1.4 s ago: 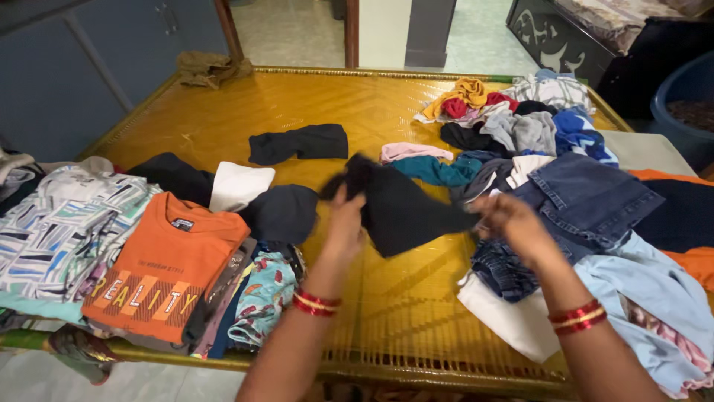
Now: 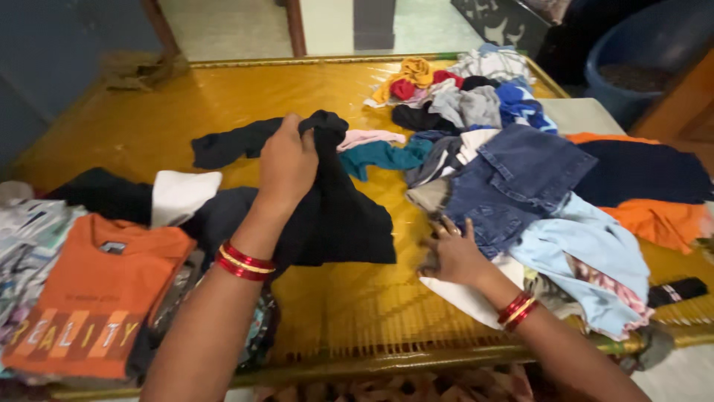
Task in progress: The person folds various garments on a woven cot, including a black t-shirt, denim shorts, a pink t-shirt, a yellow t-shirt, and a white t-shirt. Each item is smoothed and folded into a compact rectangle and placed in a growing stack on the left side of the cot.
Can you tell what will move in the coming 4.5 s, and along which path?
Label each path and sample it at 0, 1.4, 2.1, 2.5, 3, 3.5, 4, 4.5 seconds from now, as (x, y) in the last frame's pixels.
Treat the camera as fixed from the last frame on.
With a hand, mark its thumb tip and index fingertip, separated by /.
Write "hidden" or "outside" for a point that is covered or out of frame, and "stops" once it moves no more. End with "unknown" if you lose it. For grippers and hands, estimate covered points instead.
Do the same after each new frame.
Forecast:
black NASA t-shirt: (335, 212) (389, 170) (363, 245) (363, 246) (365, 244) (366, 234) (370, 232) (362, 230)
left hand: (309, 128)/(302, 130) (311, 91)/(328, 88) (335, 302)/(346, 284) (320, 330)/(322, 315) (293, 297)/(300, 285) (293, 260)/(298, 255) (303, 246)/(304, 237) (339, 293)/(328, 272)
right hand: (419, 272)/(419, 244) (491, 179)/(487, 182) (431, 271)/(428, 256) (450, 279)/(447, 267) (452, 275)/(442, 260) (463, 235)/(462, 227) (455, 235)/(458, 217) (450, 243)/(443, 234)

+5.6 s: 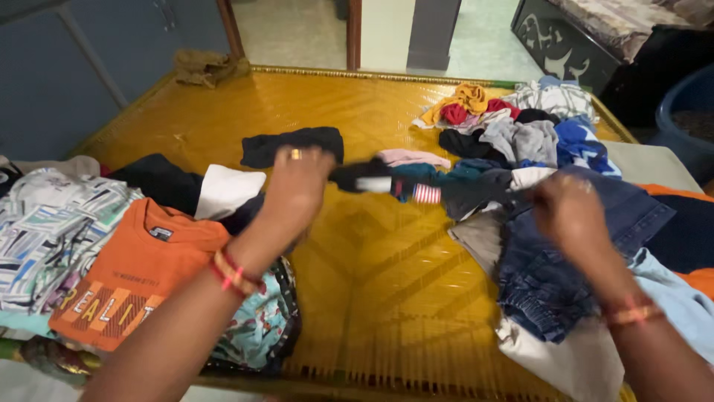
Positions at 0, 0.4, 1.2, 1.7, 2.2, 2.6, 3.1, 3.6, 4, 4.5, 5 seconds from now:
black NASA t-shirt: (422, 190) (401, 267) (401, 265) (402, 267) (399, 262) (406, 262) (407, 267) (403, 263) (411, 258) (407, 254) (401, 274)
left hand: (317, 176)/(325, 167) (322, 302)/(321, 301) (379, 319)/(356, 272) (339, 313)/(345, 304) (343, 304)/(343, 288) (321, 263)/(319, 262) (351, 278)/(342, 254) (374, 270)/(352, 244) (350, 195)/(353, 191) (347, 187)/(351, 187) (334, 275)/(334, 263)
right hand: (540, 206)/(534, 198) (503, 320)/(493, 306) (443, 318)/(466, 282) (341, 275)/(352, 250) (348, 252)/(355, 251) (354, 268)/(346, 255) (372, 319)/(359, 288) (424, 249)/(417, 235) (469, 224)/(468, 207) (477, 222)/(475, 208) (492, 266)/(487, 257)

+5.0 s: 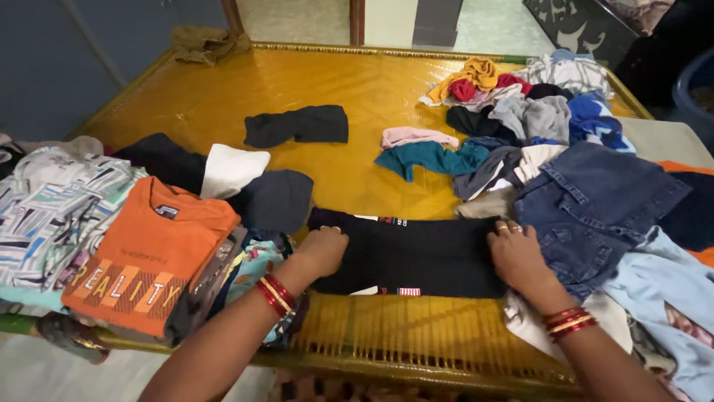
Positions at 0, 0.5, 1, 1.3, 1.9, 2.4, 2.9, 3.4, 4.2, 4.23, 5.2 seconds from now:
black NASA t-shirt: (407, 257) (409, 258) (416, 264) (389, 281) stops
blue denim jeans: (591, 210) (591, 210) (591, 210) (591, 210) (592, 227) (596, 230) (596, 228) (647, 197) (536, 216) (524, 214) (479, 241)
left hand: (339, 257)/(339, 246) (394, 238)/(372, 216) (390, 237)/(366, 217) (421, 237)/(404, 219) (525, 282)/(509, 279) (532, 277)/(512, 273) (534, 278)/(513, 271) (546, 269)/(520, 252) (401, 182)/(404, 183) (397, 185)/(397, 187) (559, 262)/(543, 244)
right hand: (499, 250)/(494, 241) (397, 262)/(407, 232) (449, 249)/(463, 229) (573, 216)/(580, 207) (581, 195)/(589, 188) (631, 225)/(629, 215) (620, 213)/(621, 211) outside outside outside (622, 227)/(647, 222)

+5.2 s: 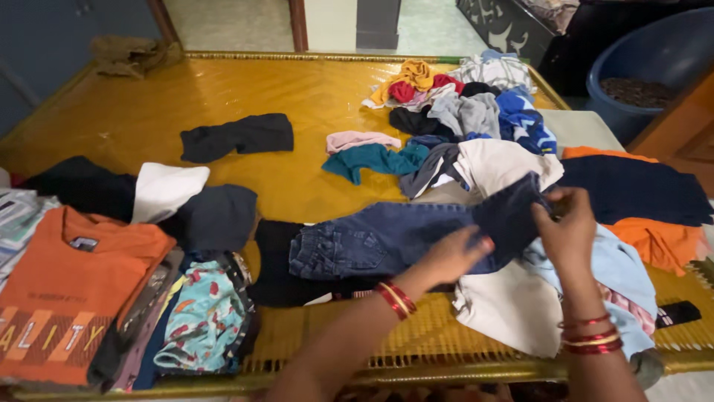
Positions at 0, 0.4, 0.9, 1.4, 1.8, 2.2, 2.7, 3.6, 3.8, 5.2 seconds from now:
blue denim jeans: (415, 237) (392, 242) (393, 246) (381, 241) (346, 241) (355, 245) (353, 245) (394, 213) (401, 215) (425, 230)
left hand: (487, 247)/(475, 230) (396, 209)/(410, 225) (407, 234)/(395, 212) (398, 221)/(409, 229) (340, 210)/(374, 219) (335, 230)/(333, 222) (326, 249)/(301, 233) (333, 220)/(342, 218) (332, 216)/(349, 212) (366, 229)/(380, 236)
right hand: (536, 207)/(555, 201) (409, 246)/(418, 236) (483, 236)/(490, 232) (453, 224)/(458, 213) (347, 232)/(359, 216) (358, 226)/(353, 227) (380, 234)/(387, 238) (417, 215)/(413, 196) (423, 219)/(422, 198) (455, 220)/(456, 209)

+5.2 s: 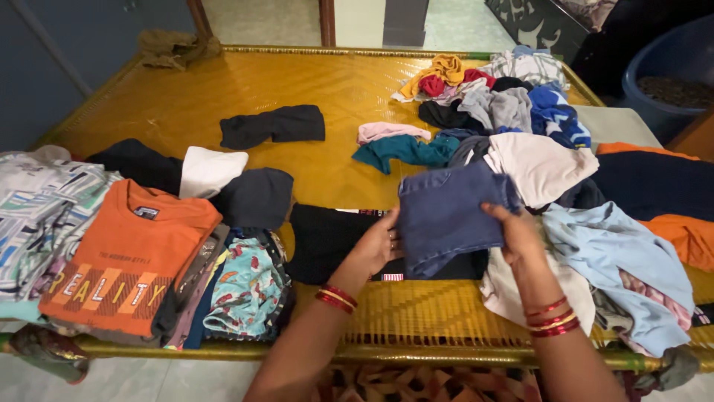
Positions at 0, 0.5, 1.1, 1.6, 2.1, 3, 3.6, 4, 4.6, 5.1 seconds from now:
black NASA t-shirt: (363, 243) (363, 243) (363, 243) (340, 245) (343, 244) (409, 207) (420, 223) (409, 236) (404, 242) (348, 244)
blue denim jeans: (455, 216) (442, 239) (432, 240) (441, 237) (436, 238) (426, 260) (400, 282) (394, 282) (385, 283) (372, 294)
left hand: (397, 212)/(409, 221) (404, 248)/(391, 229) (396, 251)/(382, 229) (320, 233)/(296, 225) (318, 235)/(303, 240) (431, 199)/(423, 195) (400, 220)/(393, 198) (435, 276)/(417, 226) (376, 226)/(357, 219) (335, 223)/(336, 218)
right hand: (487, 205)/(488, 196) (467, 235)/(478, 230) (456, 237)/(479, 226) (392, 240)/(395, 207) (409, 248)/(401, 212) (449, 201)/(429, 205) (427, 214)/(428, 192) (427, 216)/(437, 199) (435, 220)/(462, 215) (395, 224)/(413, 199)

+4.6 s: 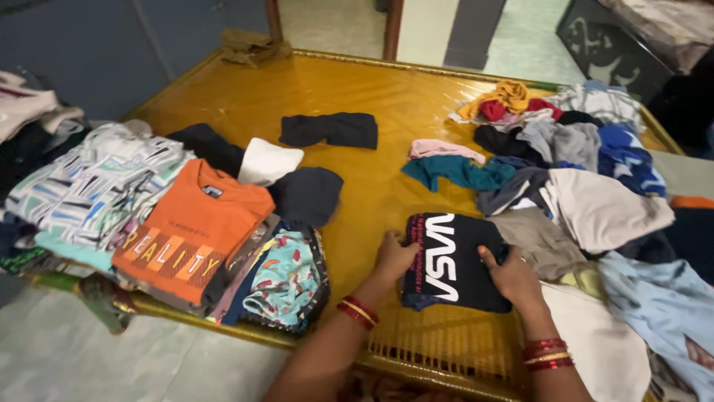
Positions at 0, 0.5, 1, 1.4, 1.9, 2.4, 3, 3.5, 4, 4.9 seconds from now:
black NASA t-shirt: (455, 262) (408, 253) (398, 231) (384, 223) (399, 220) (401, 222) (397, 167) (350, 133) (335, 144) (335, 144)
blue denim jeans: (422, 301) (409, 310) (413, 281) hidden hidden hidden hidden hidden hidden hidden
small narrow black garment: (329, 130) (329, 130) (329, 130) (329, 130) (408, 134) (436, 153) (483, 179) (466, 176) (439, 202) (424, 196)
teal garment: (455, 173) (455, 173) (455, 173) (455, 173) (455, 173) (455, 173) (495, 203) (491, 195) (459, 222) (438, 218)
small pink garment: (444, 150) (444, 150) (444, 150) (444, 150) (444, 150) (444, 150) (444, 150) (444, 150) (444, 173) (450, 239)
left hand: (420, 243)/(401, 234) (380, 233)/(382, 229) (393, 228)/(365, 204) (417, 248)/(402, 223) (429, 245)/(400, 218) (437, 276)/(417, 225) (425, 195)/(412, 163) (373, 151)/(359, 130) (440, 188)/(433, 172) (403, 208)/(409, 213)
right hand: (482, 248)/(510, 247) (441, 244)/(463, 222) (403, 176)/(409, 169) (365, 155)/(366, 147) (448, 121)/(458, 121) (423, 177)/(431, 134) (504, 191)/(497, 178) (497, 192)/(488, 175) (462, 218)/(452, 203) (494, 238)/(507, 216)

